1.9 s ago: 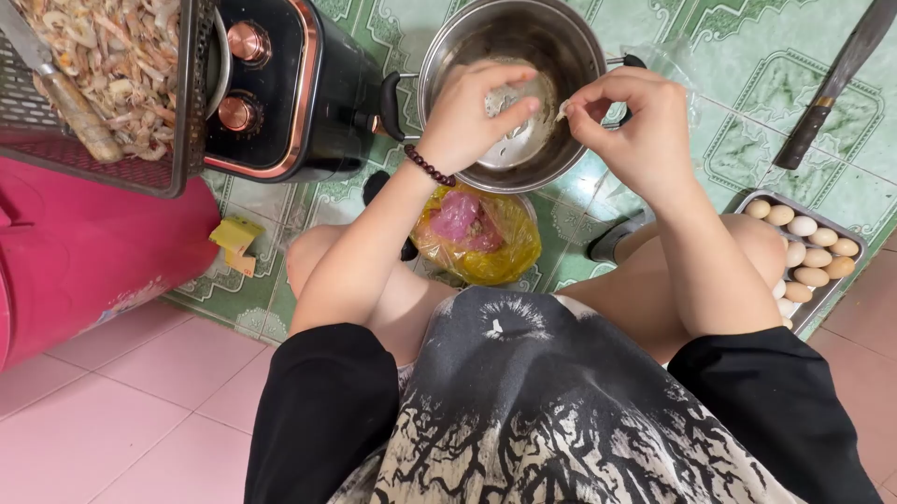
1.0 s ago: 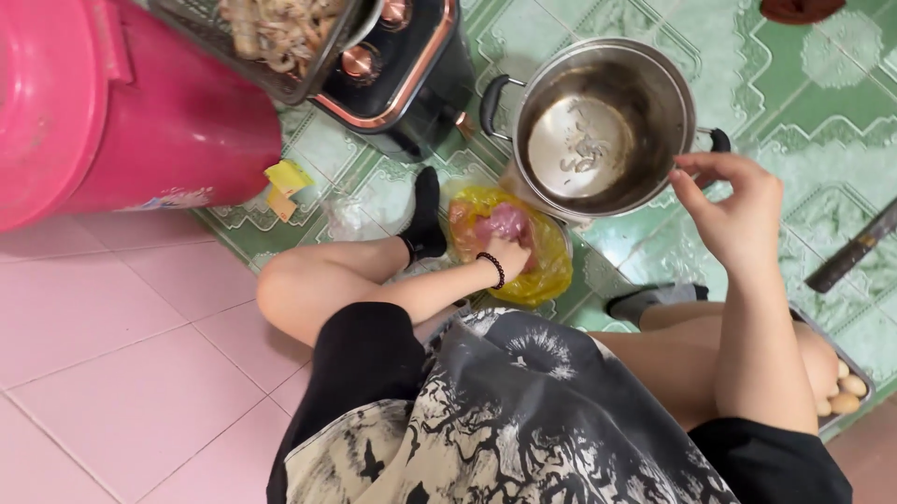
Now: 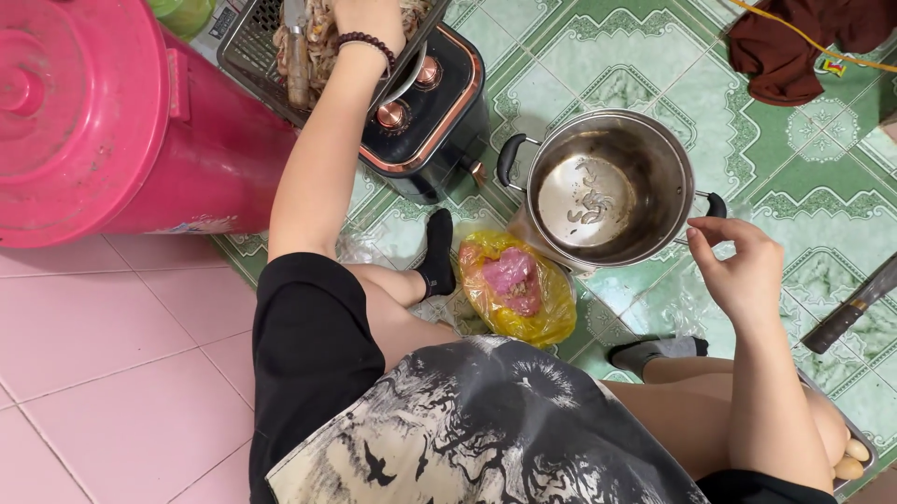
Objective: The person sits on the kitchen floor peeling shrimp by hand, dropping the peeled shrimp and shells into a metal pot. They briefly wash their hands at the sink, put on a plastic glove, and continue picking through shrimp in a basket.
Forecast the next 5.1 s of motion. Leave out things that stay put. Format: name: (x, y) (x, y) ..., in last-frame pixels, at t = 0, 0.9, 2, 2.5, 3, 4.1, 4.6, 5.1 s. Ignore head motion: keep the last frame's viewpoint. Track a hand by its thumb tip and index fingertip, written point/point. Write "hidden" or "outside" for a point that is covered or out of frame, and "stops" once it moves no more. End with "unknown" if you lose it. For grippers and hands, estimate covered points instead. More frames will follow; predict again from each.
small raw shrimp: hidden hidden hidden hidden (608, 214) (615, 202) (617, 198) (620, 194)
right hand: (692, 231)/(694, 225) (703, 245)/(705, 238) (683, 231)/(682, 225) (675, 228)/(678, 222) (626, 230)/(640, 195) (638, 208)/(641, 194) (654, 203)/(668, 196) (648, 188)/(658, 196)

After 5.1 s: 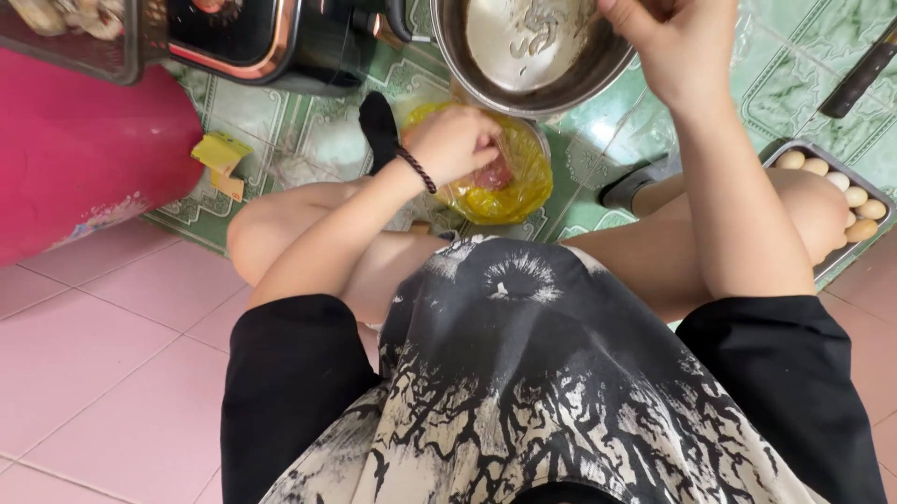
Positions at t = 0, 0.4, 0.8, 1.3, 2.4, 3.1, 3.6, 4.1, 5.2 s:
small raw shrimp: (568, 21) (570, 14) (594, 12) (587, 15) outside (596, 11) (600, 16) (588, 20) (597, 5)
left hand: (490, 153)/(494, 132) (573, 37)/outside (588, 26)/(591, 3) (574, 21)/(581, 3) (471, 175)/(484, 159) (582, 21)/outside (584, 19)/(574, 4) (573, 14)/(569, 11) (589, 15)/(575, 8)
right hand: outside/(625, 0) (593, 25)/(594, 8) (602, 29)/(603, 16) (593, 34)/(591, 22) (608, 9)/outside (597, 23)/(592, 14) (600, 27)/(607, 14) (597, 33)/(600, 25) (605, 14)/(606, 5)

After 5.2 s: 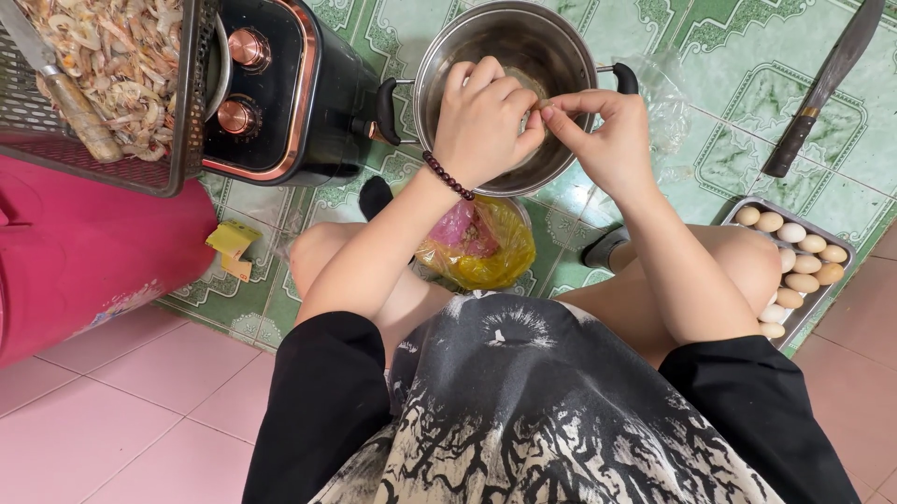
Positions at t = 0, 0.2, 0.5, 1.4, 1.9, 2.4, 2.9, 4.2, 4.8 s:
left hand: (535, 114)/(524, 110) (535, 114)/(523, 114) (535, 116)/(523, 119) (533, 118)/(526, 112) (532, 109)/(523, 106) (538, 123)/(537, 107) (536, 106)/(533, 99) (527, 103)/(533, 104) (535, 120)/(536, 123)

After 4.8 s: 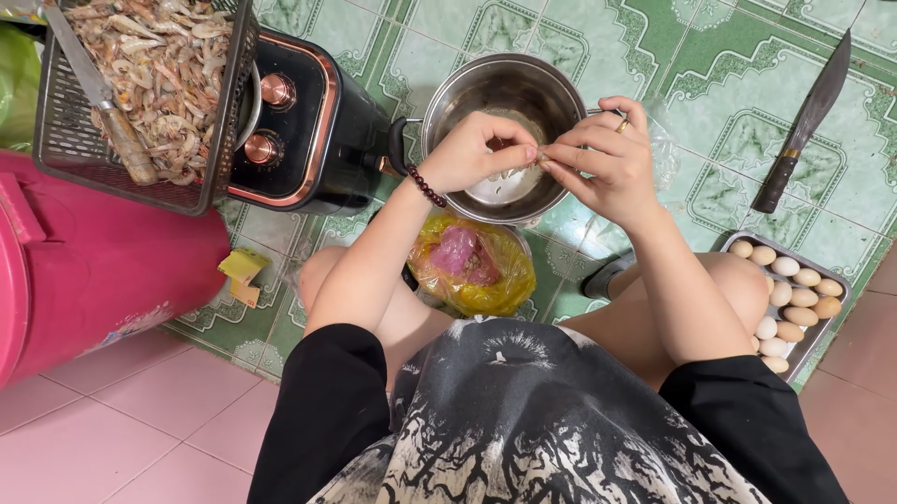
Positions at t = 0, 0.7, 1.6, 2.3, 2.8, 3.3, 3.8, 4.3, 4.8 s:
small raw shrimp: (541, 157) (541, 142) (545, 130) (544, 130) (539, 134) (547, 127) (549, 118) (556, 114) (543, 131)
left hand: (532, 154)/(533, 158) (531, 140)/(539, 140) (537, 132)/(541, 122) (537, 138)/(538, 122) (527, 128)/(531, 119) (508, 106)/(513, 101) (507, 248)/(504, 246) (483, 273)/(487, 272) (501, 141)/(503, 123)
right hand: (545, 160)/(548, 154) (551, 143)/(553, 135) (549, 134)/(552, 124) (550, 133)/(554, 129) (545, 138)/(549, 130) (549, 133)/(557, 124) (554, 126)/(553, 112) (565, 118)/(561, 122) (548, 140)/(546, 135)

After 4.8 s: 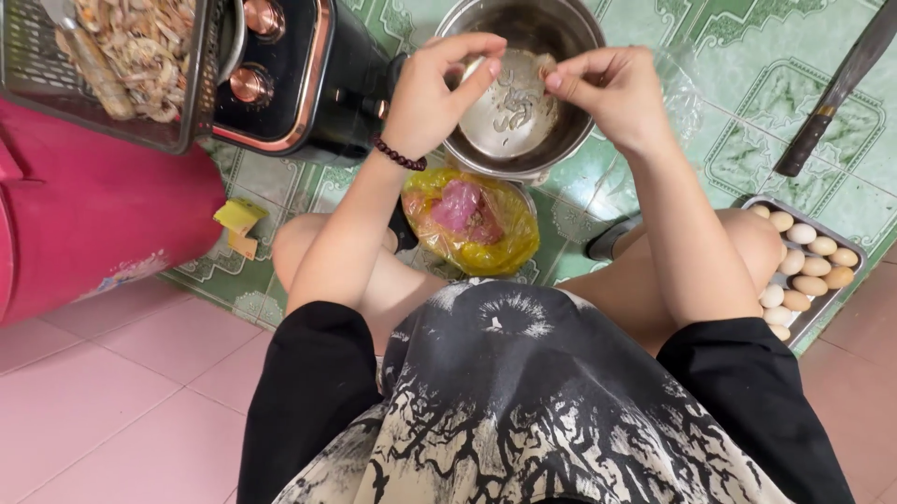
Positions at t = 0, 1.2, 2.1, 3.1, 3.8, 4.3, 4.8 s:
small raw shrimp: (547, 67) (554, 98) (555, 88) hidden hidden hidden hidden
left hand: (498, 76)/(502, 54) (541, 90)/(542, 83) (518, 53)/(522, 43) (476, 227)/(473, 219) (137, 35)/(137, 25) (189, 25)/(183, 24) outside
right hand: (551, 78)/(550, 73) (558, 106)/(563, 107) (559, 99)/(568, 97) (546, 159)/(547, 135) (570, 131)/(575, 115) (574, 130)/(579, 114) (583, 131)/(590, 115)

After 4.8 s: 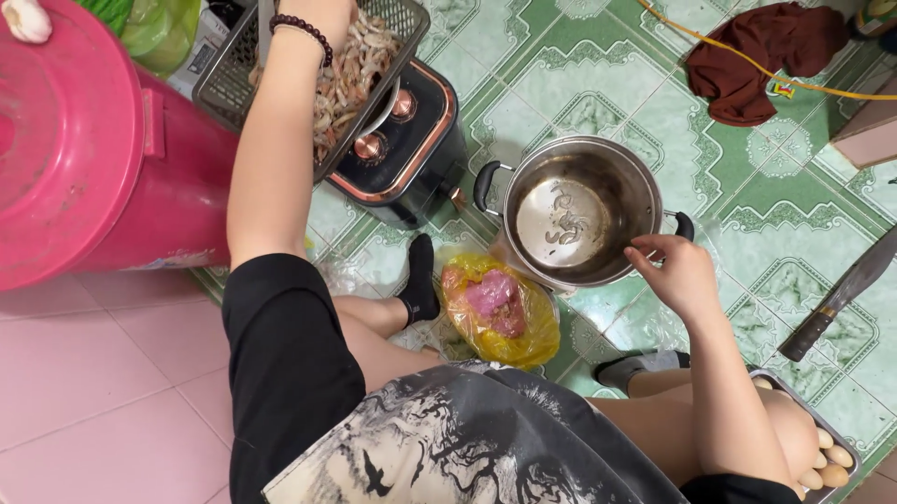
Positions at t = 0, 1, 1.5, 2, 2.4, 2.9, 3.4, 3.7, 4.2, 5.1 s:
right hand: (628, 254)/(636, 244) (630, 249)/(637, 240) (631, 248)/(638, 239) (629, 254)/(637, 244) (635, 267)/(647, 255) (612, 274)/(628, 249) (611, 247)/(626, 226) (611, 229)/(623, 208) (672, 226)/(676, 209) unknown

